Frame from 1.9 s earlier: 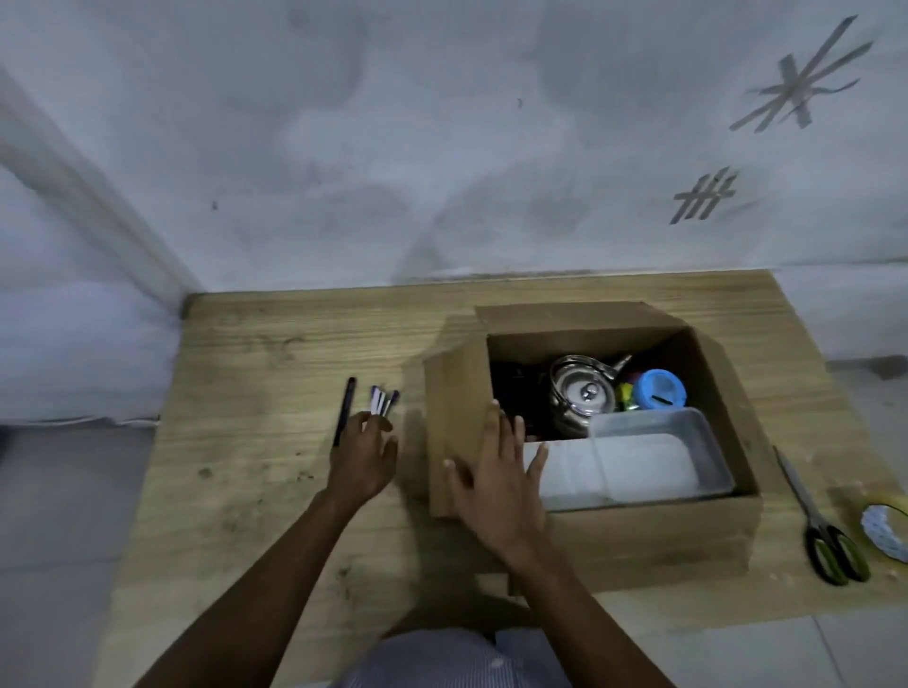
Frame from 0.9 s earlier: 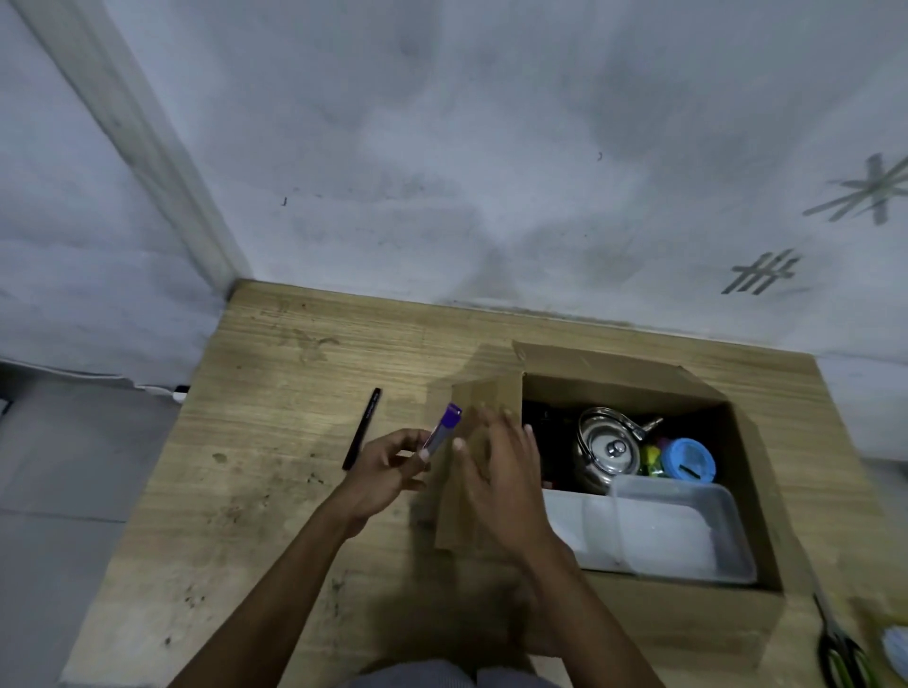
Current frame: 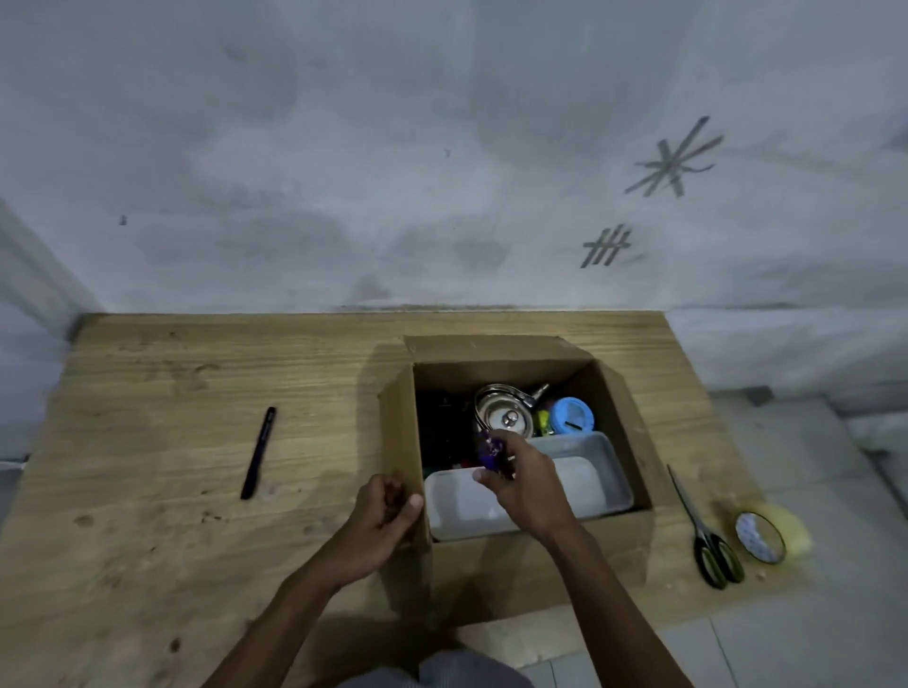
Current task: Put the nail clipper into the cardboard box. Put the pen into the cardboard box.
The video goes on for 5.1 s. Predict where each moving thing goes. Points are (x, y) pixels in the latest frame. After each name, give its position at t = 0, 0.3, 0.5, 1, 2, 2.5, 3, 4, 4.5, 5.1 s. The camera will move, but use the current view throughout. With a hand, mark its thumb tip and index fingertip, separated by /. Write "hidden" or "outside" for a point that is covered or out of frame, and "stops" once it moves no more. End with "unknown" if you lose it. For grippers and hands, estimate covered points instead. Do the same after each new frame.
silver and purple nail clipper: (491, 452) (485, 481) (478, 479) (471, 476) (489, 493) (484, 483) (497, 485) stops
black pen: (258, 452) (258, 452) (258, 452) (258, 452) (258, 452) (258, 452) (258, 452) (259, 450) (313, 445) (354, 480)
left hand: (418, 499)/(408, 491) (433, 510)/(414, 483) (430, 508)/(412, 481) (428, 510)/(412, 484) (428, 510)/(409, 483) (428, 512)/(411, 484) (428, 511)/(411, 482) (268, 489)/(246, 480) (282, 471)/(286, 469) (317, 485)/(334, 482)
right hand: (474, 473)/(487, 438) (474, 497)/(478, 457) (472, 493)/(474, 459) (471, 483)/(464, 467) (507, 483)/(508, 438) (478, 499)/(474, 456) (490, 496)/(491, 465) (389, 491)/(403, 430) (385, 469)/(396, 429) (394, 467)/(395, 470)

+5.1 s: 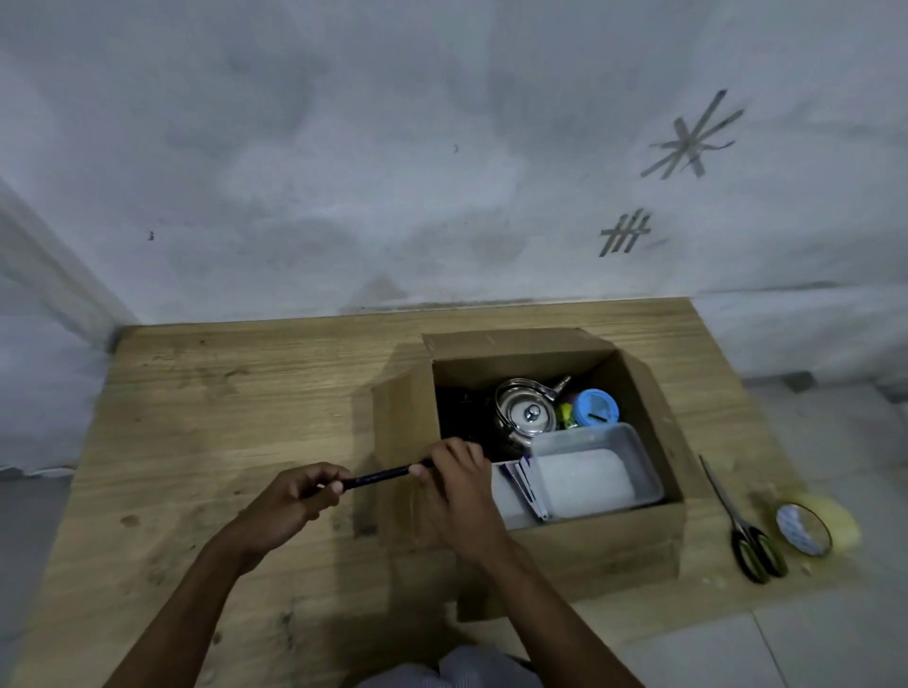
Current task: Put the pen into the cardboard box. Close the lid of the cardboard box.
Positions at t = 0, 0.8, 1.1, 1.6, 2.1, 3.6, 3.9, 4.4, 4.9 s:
black pen: (377, 477) (504, 483) (496, 490) (492, 490) (475, 489) (496, 503) (496, 503) hidden hidden
cardboard box: (546, 457) (546, 457) (546, 457) (546, 457) (546, 457) (565, 458) (568, 465) (563, 459) (554, 453)
left hand: (342, 483)/(358, 480) (465, 512)/(425, 468) (466, 519)/(427, 466) (466, 519)/(427, 466) (462, 518)/(428, 470) (424, 470)/(380, 459) (406, 465)/(369, 438) (566, 501)/(543, 465) (613, 564)/(608, 479)
right hand: (416, 463)/(417, 467) (530, 511)/(535, 509) (535, 517)/(532, 519) (515, 493)/(512, 482) (489, 496)/(491, 480) (700, 453)/(681, 444) (664, 454)/(655, 430) (620, 494)/(600, 450) (615, 586)/(608, 510)

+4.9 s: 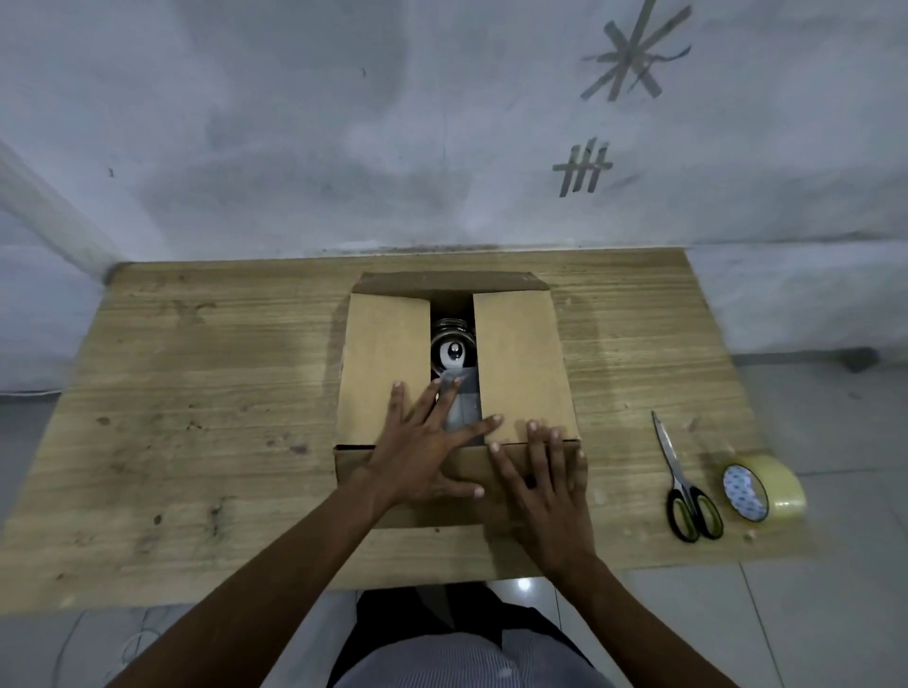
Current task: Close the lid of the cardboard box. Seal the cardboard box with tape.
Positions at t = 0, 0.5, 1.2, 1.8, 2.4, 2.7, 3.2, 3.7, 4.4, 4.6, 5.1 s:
cardboard box: (457, 386) (457, 383) (456, 367) (462, 374) (441, 364) (439, 366) (440, 367) (434, 368) (457, 369) stops
roll of clear yellowish tape: (762, 489) (762, 489) (762, 489) (762, 489) (762, 489) (762, 489) (741, 479) (762, 471) (654, 358) (616, 341) (557, 315)
left hand: (485, 490)/(495, 410) (501, 421)/(492, 403) (466, 382)/(433, 334) (481, 406)/(484, 368) (597, 417)/(586, 349) (629, 415)/(619, 352) (633, 400)/(621, 348) (627, 398)/(615, 359) (621, 364)/(605, 316) (613, 377)/(595, 304) (560, 341)/(567, 307)
right hand: (507, 518)/(502, 443) (539, 521)/(500, 446) (530, 279)/(561, 282) (575, 276)/(551, 302) (604, 394)/(591, 387) (691, 431)/(692, 433) (710, 453)/(732, 435) (725, 430)/(755, 403) (686, 336)/(696, 317) (643, 319)/(648, 318) (602, 297)/(592, 303)

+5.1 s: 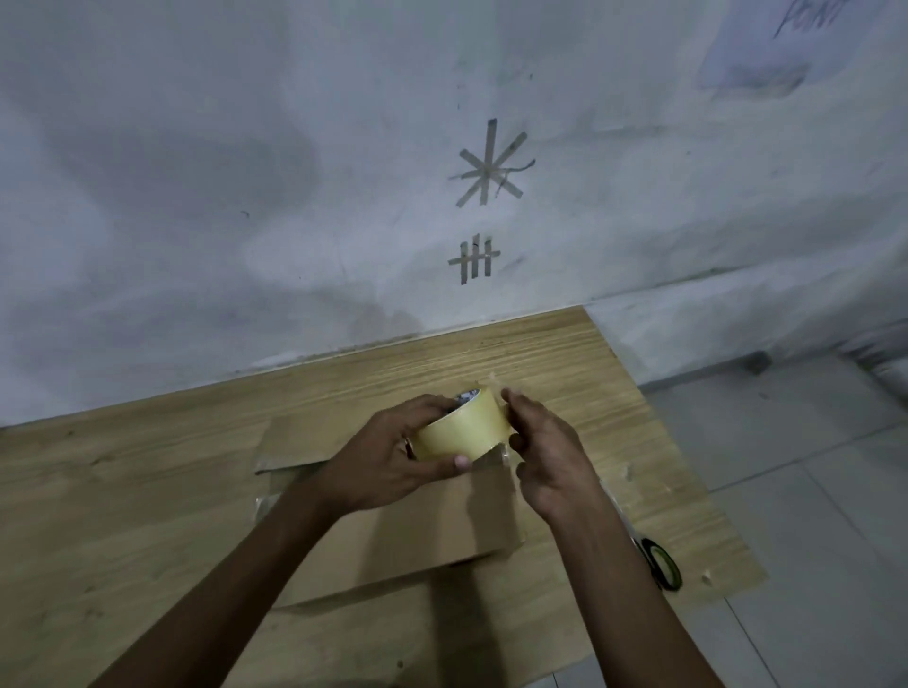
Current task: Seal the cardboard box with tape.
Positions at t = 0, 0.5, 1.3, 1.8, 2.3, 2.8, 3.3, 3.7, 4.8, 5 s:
roll of clear yellowish tape: (460, 428) (423, 422) (459, 404) (495, 406) (485, 402) (487, 408) (479, 401) (407, 435) (417, 463) (418, 462)
left hand: (466, 456)/(471, 414) (434, 424)/(432, 441) (447, 370)/(438, 416) (474, 373)/(459, 425) (467, 358)/(444, 414) (487, 379)/(463, 418) (495, 385)/(477, 407) (441, 411)/(399, 431) (452, 437)/(420, 423) (452, 437)/(419, 422)
right hand: (504, 393)/(497, 399) (508, 395)/(497, 400) (538, 370)/(520, 385) (566, 361)/(546, 379) (555, 374)/(563, 399) (541, 391)/(585, 398) (535, 393)/(566, 385) (572, 397)/(598, 392) (546, 449)/(566, 444) (532, 463)/(547, 454)

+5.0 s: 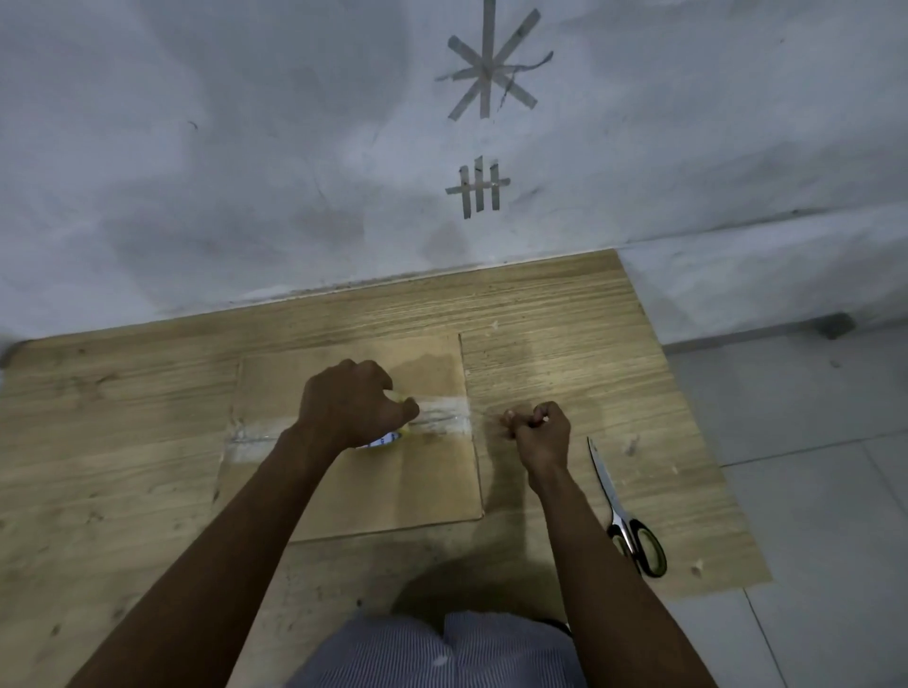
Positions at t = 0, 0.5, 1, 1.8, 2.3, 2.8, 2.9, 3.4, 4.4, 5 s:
roll of clear yellowish tape: (376, 423) (380, 423) (379, 423) (376, 428) (376, 432) (376, 426) (374, 424) (265, 421) (153, 443) (136, 445)
left hand: (416, 399)/(387, 378) (413, 400)/(387, 378) (424, 399)/(395, 374) (422, 402)/(385, 398) (424, 402)/(388, 403) (423, 392)/(390, 398) (418, 389)/(389, 398) (323, 391)/(261, 396) (210, 410)/(152, 426) (196, 415)/(138, 429)
right hand: (518, 428)/(533, 422) (478, 428)/(502, 416) (480, 424)/(504, 415) (472, 413)/(470, 389) (440, 436)/(473, 384) (412, 449)/(471, 378) (382, 461)/(446, 380) (379, 457)/(451, 384) (319, 470)/(405, 415) (256, 477)/(346, 415)

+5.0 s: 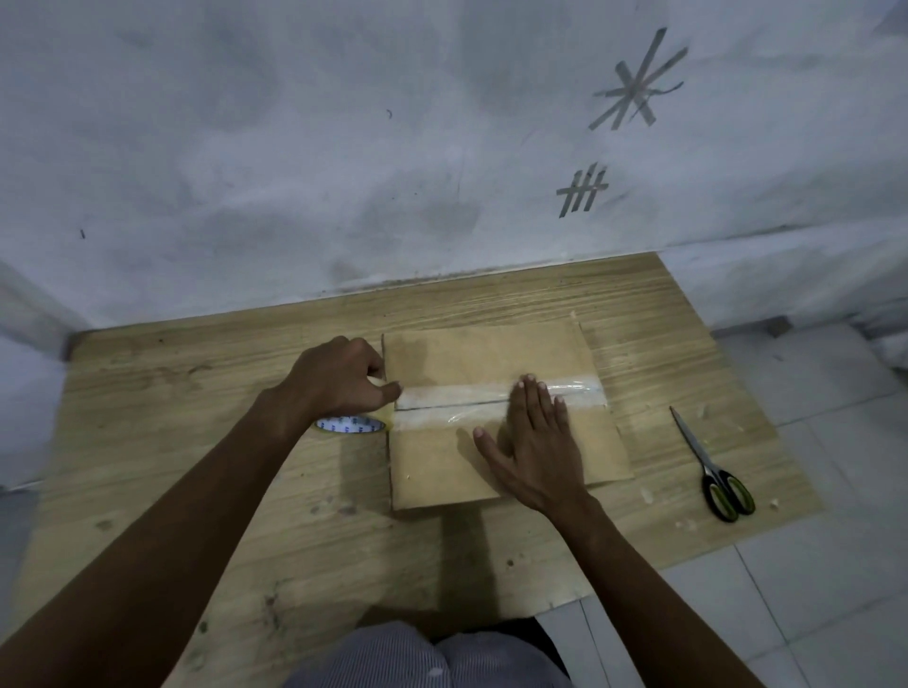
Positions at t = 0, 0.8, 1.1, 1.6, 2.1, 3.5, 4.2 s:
cardboard box: (499, 409) (499, 409) (499, 409) (499, 409) (499, 409) (533, 373) (526, 372)
roll of clear yellowish tape: (353, 410) (344, 414) (337, 418) (336, 416) (304, 432) (366, 415) (322, 435)
left hand: (402, 381)/(360, 393) (396, 383)/(348, 395) (391, 389)/(350, 399) (381, 386)/(327, 400) (350, 397)/(304, 419) (400, 389)/(370, 409) (357, 408)/(322, 436)
right hand: (477, 433)/(520, 381) (449, 440)/(491, 384) (412, 450)/(456, 388) (367, 461)/(419, 390) (368, 464)/(396, 393) (438, 417)/(443, 365) (410, 441)/(419, 372)

